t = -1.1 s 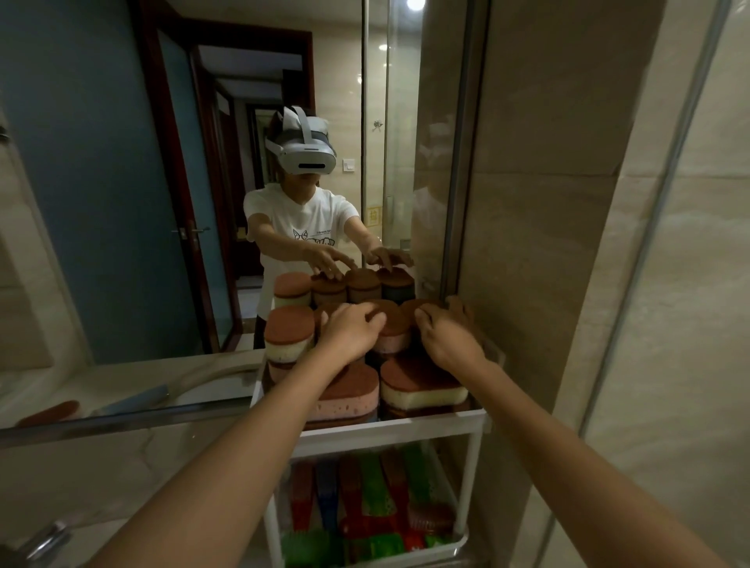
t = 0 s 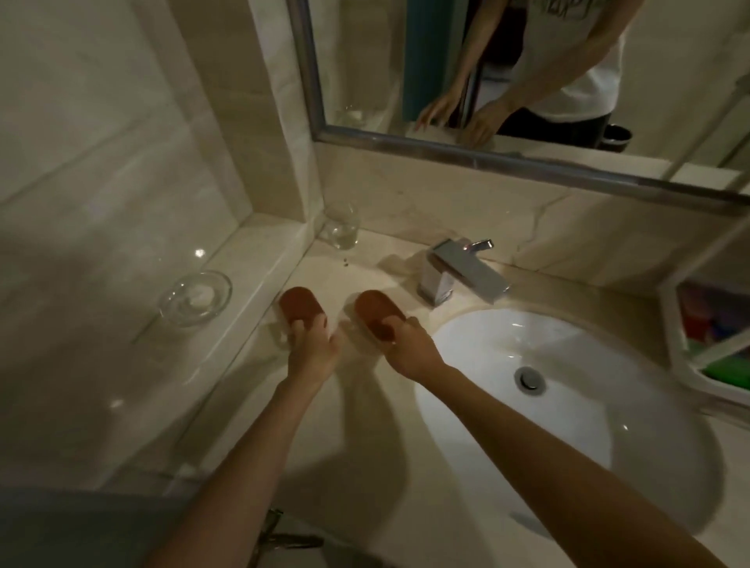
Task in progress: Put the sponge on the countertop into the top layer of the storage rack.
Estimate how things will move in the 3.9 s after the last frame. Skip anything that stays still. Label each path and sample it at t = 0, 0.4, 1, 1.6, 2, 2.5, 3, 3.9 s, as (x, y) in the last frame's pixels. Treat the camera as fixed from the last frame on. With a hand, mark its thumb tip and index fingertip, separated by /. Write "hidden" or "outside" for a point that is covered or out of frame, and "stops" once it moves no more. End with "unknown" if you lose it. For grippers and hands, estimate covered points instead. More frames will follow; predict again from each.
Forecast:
brown-topped pink oval sponge: (302, 310) (301, 306) (368, 276) outside outside outside outside outside
brown-topped oval sponge: (380, 315) (375, 315) (435, 293) outside outside outside outside outside
left hand: (335, 329)/(325, 318) (335, 327)/(329, 319) (382, 300)/(349, 262) outside outside outside outside outside
right hand: (385, 341)/(382, 323) (368, 330)/(382, 307) (418, 308)/(446, 279) outside outside outside outside outside

